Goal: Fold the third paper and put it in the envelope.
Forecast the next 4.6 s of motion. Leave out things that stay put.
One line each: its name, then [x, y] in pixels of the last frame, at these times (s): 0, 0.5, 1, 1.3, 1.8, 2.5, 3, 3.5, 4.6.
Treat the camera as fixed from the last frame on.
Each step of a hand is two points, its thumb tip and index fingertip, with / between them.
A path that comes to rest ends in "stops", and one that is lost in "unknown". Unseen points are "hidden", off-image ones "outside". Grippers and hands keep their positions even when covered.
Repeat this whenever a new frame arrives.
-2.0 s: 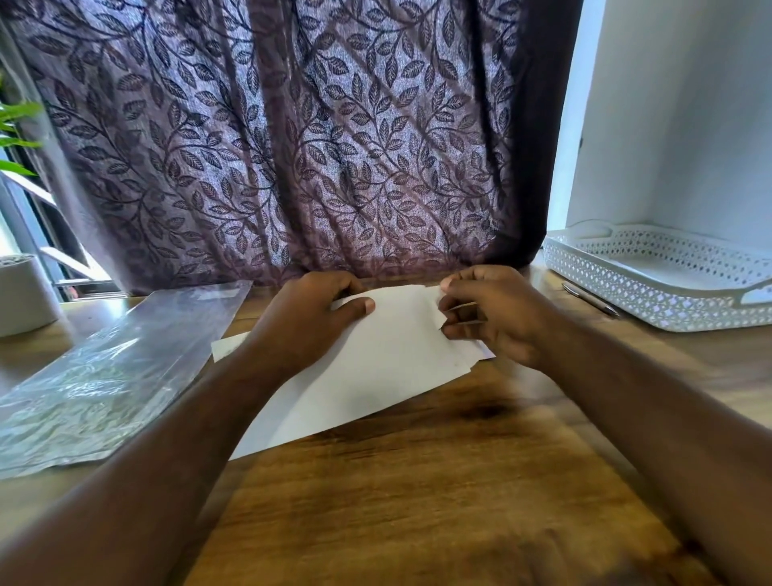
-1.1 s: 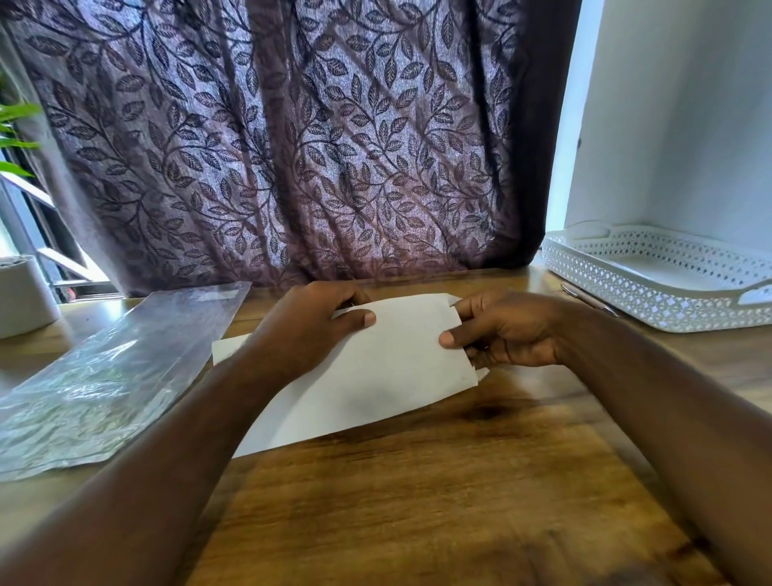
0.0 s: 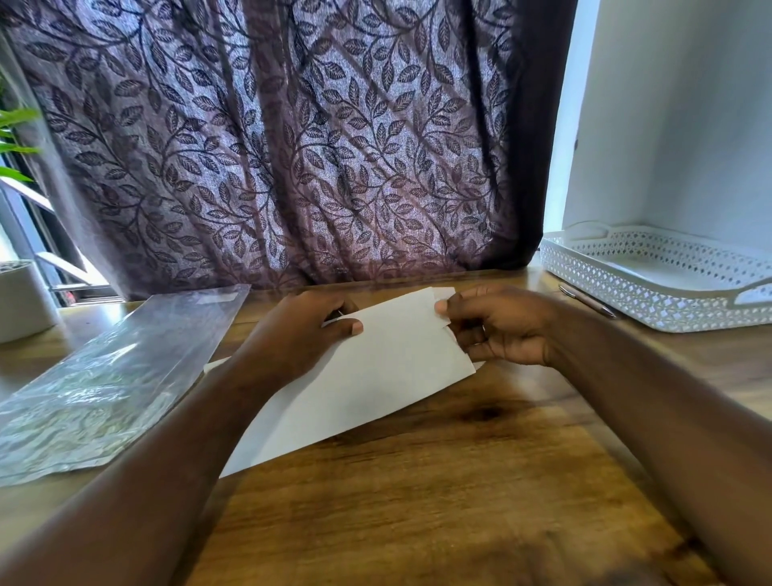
white envelope: [350, 372] [340, 349] [313, 329] [288, 330] [281, 327] [263, 327] [302, 334] [296, 326] [312, 336]
folded white paper: [412, 358] [412, 358] [412, 358] [412, 358] [421, 345] [460, 247] [432, 295] hidden hidden
left hand: [361, 320]/[358, 319] [403, 355]/[370, 264] [393, 350]/[404, 254] [363, 343]/[362, 242] [356, 351]/[345, 237] [349, 347]/[319, 232] [387, 361]/[373, 263] [371, 338]/[352, 252] [416, 371]/[380, 240]
right hand: [436, 310]/[432, 317] [424, 305]/[404, 314] [430, 255]/[399, 279] [451, 291]/[452, 300] [449, 357]/[458, 334] [508, 247]/[518, 220] [442, 281]/[448, 272] [431, 286]/[413, 277] [424, 271]/[424, 284]

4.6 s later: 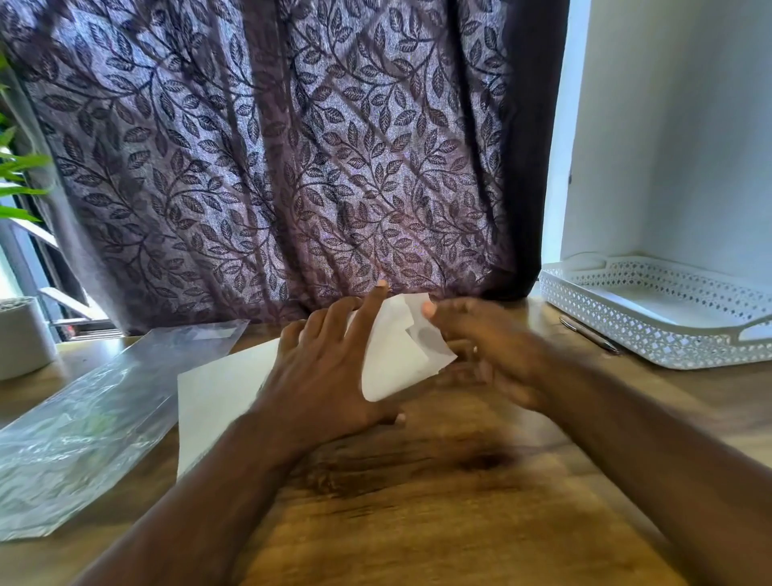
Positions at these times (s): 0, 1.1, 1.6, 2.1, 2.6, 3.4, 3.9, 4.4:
white envelope: [308, 381] [364, 472] [356, 479] [385, 491] [363, 490] [393, 477] [408, 431] [421, 390]
left hand: [414, 417]/[376, 282] [367, 350]/[365, 337] [349, 336]/[360, 349] [377, 371]/[375, 371] [366, 356]/[361, 360] [356, 343]/[364, 359] unknown
right hand: [420, 313]/[422, 324] [417, 351]/[405, 339] [419, 348]/[411, 351] [401, 372]/[397, 369] [427, 378]/[430, 383] [424, 350]/[427, 354] [422, 307]/[406, 326] [431, 322]/[423, 334]

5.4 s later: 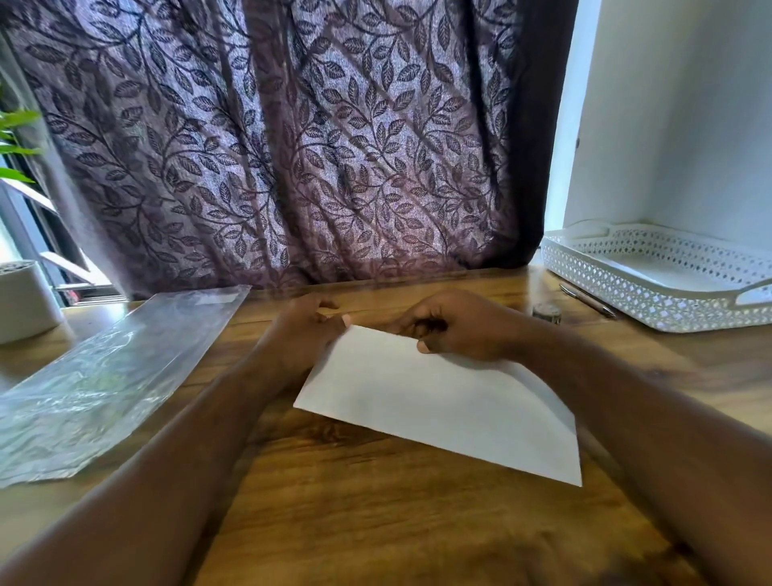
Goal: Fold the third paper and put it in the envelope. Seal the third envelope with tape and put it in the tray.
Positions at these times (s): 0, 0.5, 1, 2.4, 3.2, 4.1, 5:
white envelope: [446, 399] [404, 374] [408, 383] stops
small printed tape roll: [546, 314] [546, 314] [546, 314] [411, 308] [406, 313] stops
left hand: [349, 317]/[341, 308] [304, 341]/[305, 341] [339, 326]/[336, 323] [402, 319]/[402, 292] [398, 312]/[391, 310] [388, 310]/[388, 303] [409, 326]/[401, 299]
right hand: [420, 348]/[390, 329] [500, 335]/[492, 333] [575, 284]/[561, 287] [426, 324]/[422, 316] [410, 330]/[416, 326] [415, 330]/[412, 323] [413, 338]/[414, 325]

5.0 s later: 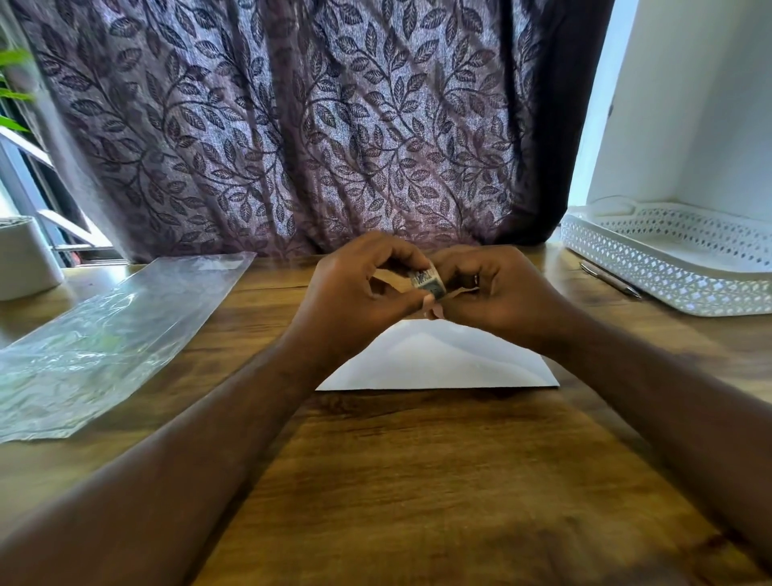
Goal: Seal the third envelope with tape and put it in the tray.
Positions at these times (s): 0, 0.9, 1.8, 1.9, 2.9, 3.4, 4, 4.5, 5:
small printed tape roll: [428, 283] [421, 269] [424, 257] [424, 258] [428, 251] [422, 256] [422, 278] [422, 292] [423, 287]
left hand: [426, 296]/[419, 266] [418, 273]/[410, 250] [411, 264]/[403, 253] [412, 265]/[404, 256] [409, 263]/[407, 239] [389, 250]/[403, 229] [408, 282]/[404, 276] [399, 285]/[405, 293] [406, 284]/[410, 280]
right hand: [429, 309]/[431, 296] [422, 297]/[421, 287] [418, 287]/[435, 289] [419, 288]/[436, 289] [427, 272]/[427, 265] [418, 284]/[409, 278] [420, 305]/[422, 303] [417, 317]/[426, 318] [417, 310]/[426, 316]

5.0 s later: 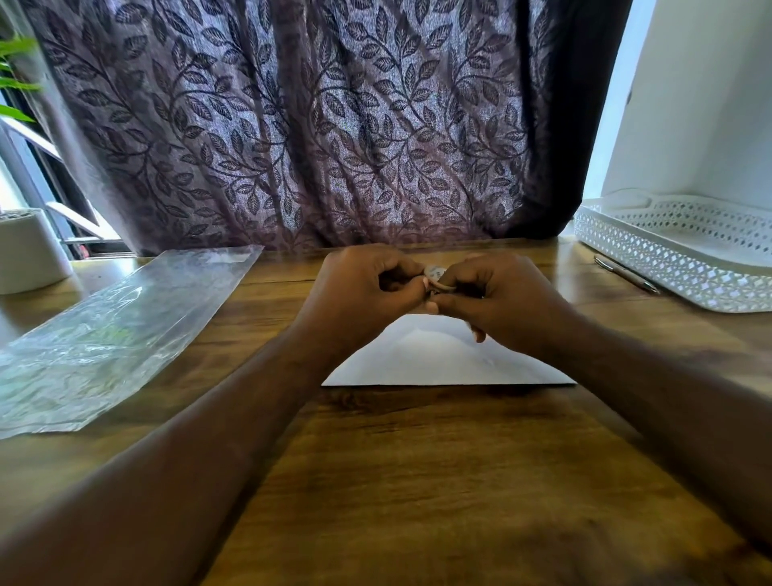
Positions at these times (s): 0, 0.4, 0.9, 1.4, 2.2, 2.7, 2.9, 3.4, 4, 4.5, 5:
small printed tape roll: [435, 280] [446, 255] [439, 264] [442, 265] [444, 261] [446, 251] [445, 252] [453, 258] [535, 273] [593, 288] hidden
small printed piece of tape: hidden hidden hidden hidden hidden hidden hidden [418, 253] [460, 293] [522, 317] [492, 294]
left hand: [418, 278]/[422, 273] [427, 259]/[425, 250] [417, 259]/[416, 264] [423, 266]/[420, 265] [424, 255]/[422, 263] [427, 263]/[417, 253] [422, 263]/[416, 255] [415, 260]/[406, 255] [458, 299]/[460, 291] [518, 311]/[495, 309] [466, 293]/[451, 291]
right hand: [429, 304]/[439, 310] [432, 274]/[441, 280] [425, 284]/[438, 290] [430, 285]/[447, 284] [451, 276]/[451, 267] [443, 280]/[456, 268] [450, 275]/[458, 263] [465, 268]/[468, 263] [534, 282]/[545, 272] [595, 295]/[607, 266] [500, 272]/[512, 306]

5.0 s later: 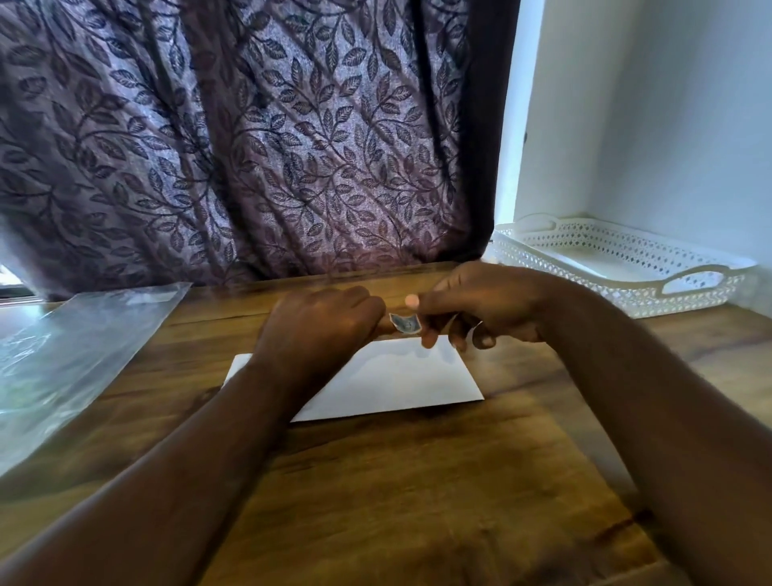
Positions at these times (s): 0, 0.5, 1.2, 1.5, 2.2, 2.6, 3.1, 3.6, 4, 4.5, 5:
small printed piece of tape: [405, 323] [434, 310] [436, 345] [435, 350] [433, 352] [430, 354] [434, 353] [432, 353] [436, 355] [434, 354] [435, 348]
left hand: [383, 323]/[369, 322] [394, 351]/[390, 325] [414, 362]/[406, 337] [421, 365]/[422, 328] [420, 366]/[428, 328] [418, 369]/[427, 346] [415, 372]/[427, 357] [415, 370]/[435, 352] [413, 374]/[435, 361] [387, 348]/[405, 336] [273, 333]/[244, 354]
right hand: [408, 303]/[424, 332] [441, 313]/[445, 321] [425, 345]/[453, 345] [424, 351]/[451, 347] [419, 350]/[448, 345] [423, 352]/[450, 343] [431, 347]/[451, 341] [435, 359]/[448, 343] [432, 347]/[450, 338] [418, 341]/[438, 339] [411, 376]/[430, 342]

